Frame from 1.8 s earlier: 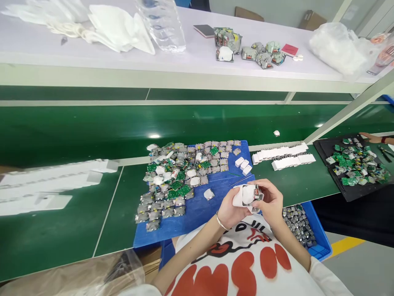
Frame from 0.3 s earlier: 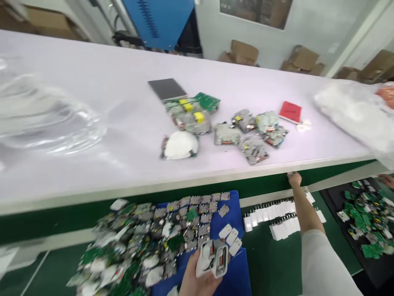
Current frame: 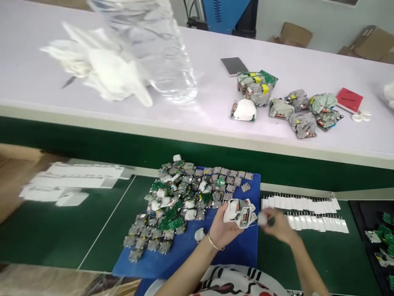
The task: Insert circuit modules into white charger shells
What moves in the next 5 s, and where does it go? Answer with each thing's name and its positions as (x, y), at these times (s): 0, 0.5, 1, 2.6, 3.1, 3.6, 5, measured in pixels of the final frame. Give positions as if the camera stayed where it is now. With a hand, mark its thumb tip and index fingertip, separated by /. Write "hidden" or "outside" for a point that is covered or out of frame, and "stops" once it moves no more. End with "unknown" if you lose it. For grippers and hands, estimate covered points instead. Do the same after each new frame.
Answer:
pair of white charger shells with modules: (238, 213) outside outside outside outside outside outside
circuit module with white pad: (263, 219) (247, 254) stops
thin metal tool: (238, 211) (238, 211) (238, 211) (238, 211) (238, 211) (242, 211) (229, 241)
left hand: (231, 202)/(242, 203) (221, 276)/(238, 267) outside outside outside outside (183, 277)/(199, 288)
right hand: (267, 222)/(265, 211) (261, 277)/(250, 255) outside outside outside (235, 250)/(239, 240) outside

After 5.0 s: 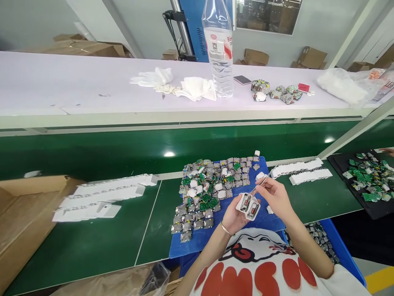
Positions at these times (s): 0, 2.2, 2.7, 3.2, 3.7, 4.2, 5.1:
pair of white charger shells with modules: (248, 206) (285, 179) hidden hidden hidden hidden hidden
set of three white charger shells: (261, 178) (263, 179) (253, 177) (241, 192) (242, 197) (236, 201) (240, 201)
circuit module with white pad: (257, 153) (275, 148) (285, 174) (265, 193) (262, 200) (256, 206) (251, 205)
thin metal tool: (259, 185) hidden (255, 212) stops
left hand: (243, 194)/(254, 195) (273, 186)/(268, 171) (248, 171)/(255, 167) (238, 194)/(249, 177) (235, 203)/(248, 178) (227, 206)/(245, 184) (226, 195)/(241, 187)
right hand: (254, 188)/(253, 187) (274, 145)/(275, 146) (284, 178)/(283, 169) (269, 201)/(268, 185) (268, 208)/(266, 195) (261, 214)/(258, 200) (257, 199)/(250, 192)

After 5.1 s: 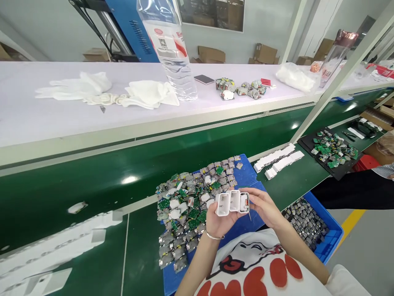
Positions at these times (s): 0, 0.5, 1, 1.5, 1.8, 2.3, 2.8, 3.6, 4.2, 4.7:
set of three white charger shells: (233, 202) (235, 200) (230, 202) (251, 204) (276, 199) (309, 200) (336, 206) (337, 225) (283, 232) (195, 264)
circuit module with white pad: (261, 200) (261, 200) (261, 200) (267, 190) (284, 201) (311, 200) (333, 207) (326, 222) (280, 228) (199, 256)
circuit module with white pad: (244, 201) (246, 199) (240, 201) (262, 202) hidden hidden hidden (341, 224) (296, 233) (209, 255)
left hand: (217, 202)/(231, 188) (221, 199)/(233, 189) (218, 203)/(228, 193) (241, 204)/(249, 193) (271, 199)/(274, 184) (310, 203)/(303, 185) (341, 212)/(326, 193) (323, 223)/(332, 217) (274, 229)/(284, 223) (177, 271)/(191, 253)
right hand: (249, 194)/(240, 191) (262, 184)/(255, 183) (263, 208)/(263, 196) (271, 196)/(271, 189) (294, 208)/(293, 196) (323, 204)/(323, 193) (345, 212)/(349, 199) (348, 226)/(330, 215) (285, 215)/(276, 215) (223, 217)/(225, 210)

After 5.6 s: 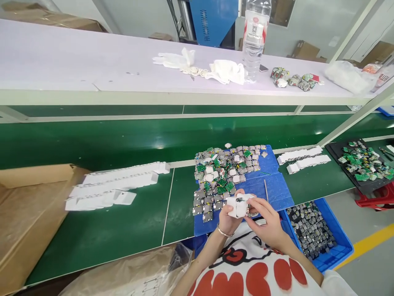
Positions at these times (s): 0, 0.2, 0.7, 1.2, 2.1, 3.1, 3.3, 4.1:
set of three white charger shells: (240, 206) (236, 207) (226, 205) (247, 209) (295, 193) (291, 187) (293, 188) (297, 187)
circuit module with white pad: hidden hidden hidden (249, 208) (293, 194) hidden hidden hidden
circuit module with white pad: (243, 209) (240, 210) (229, 206) (241, 203) (282, 190) (285, 188) (287, 189) (293, 196)
circuit module with white pad: hidden hidden (240, 206) (258, 212) (301, 200) hidden hidden hidden
left hand: (235, 207)/(243, 192) (232, 209)/(241, 191) (219, 207)/(229, 190) (238, 200)/(252, 201) (285, 186)/(294, 189) (284, 183)/(290, 187) (286, 183)/(292, 187) (292, 187)/(295, 182)
right hand: (249, 217)/(247, 201) (246, 218)/(244, 200) (231, 217)/(229, 196) (240, 199)/(232, 197) (295, 184)/(285, 180) (294, 186)/(291, 177) (297, 186)/(293, 178) (303, 198)/(305, 181)

